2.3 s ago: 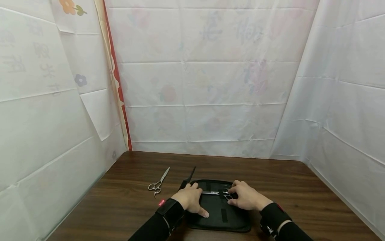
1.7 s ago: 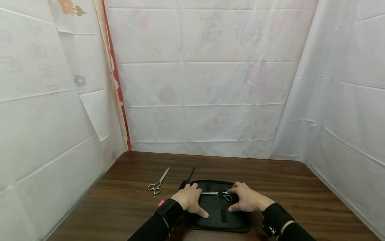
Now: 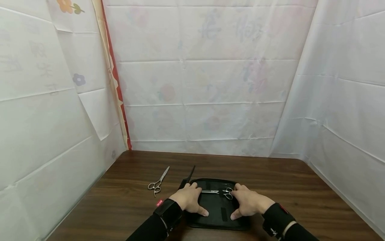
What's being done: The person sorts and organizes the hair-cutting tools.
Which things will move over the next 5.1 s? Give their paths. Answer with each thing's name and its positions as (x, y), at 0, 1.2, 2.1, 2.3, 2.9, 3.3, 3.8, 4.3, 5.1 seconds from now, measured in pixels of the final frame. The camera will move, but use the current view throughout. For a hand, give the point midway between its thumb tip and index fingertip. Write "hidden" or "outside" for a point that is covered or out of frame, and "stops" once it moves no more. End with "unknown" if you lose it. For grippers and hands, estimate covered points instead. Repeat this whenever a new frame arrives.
left hand: (200, 203) (194, 201) (183, 184) (180, 182) (166, 175) (160, 177) (158, 187) (155, 187) (154, 188)

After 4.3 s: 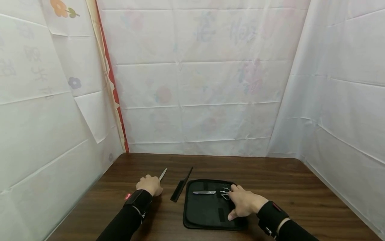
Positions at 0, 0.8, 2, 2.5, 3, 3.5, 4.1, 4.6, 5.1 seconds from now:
silver hair-cutting scissors: (159, 181) (160, 183) (164, 183) (164, 186) (165, 185) (167, 185) (171, 185) (175, 185) (180, 187)
left hand: (152, 189) (152, 190) (152, 189) (153, 189) (155, 187) (156, 190) (159, 190) (164, 190) (167, 192)

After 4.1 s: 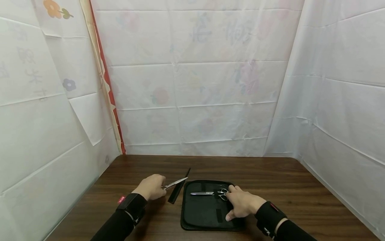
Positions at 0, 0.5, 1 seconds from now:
silver hair-cutting scissors: (168, 187) (172, 187) (177, 189)
left hand: (156, 192) (161, 192) (164, 194)

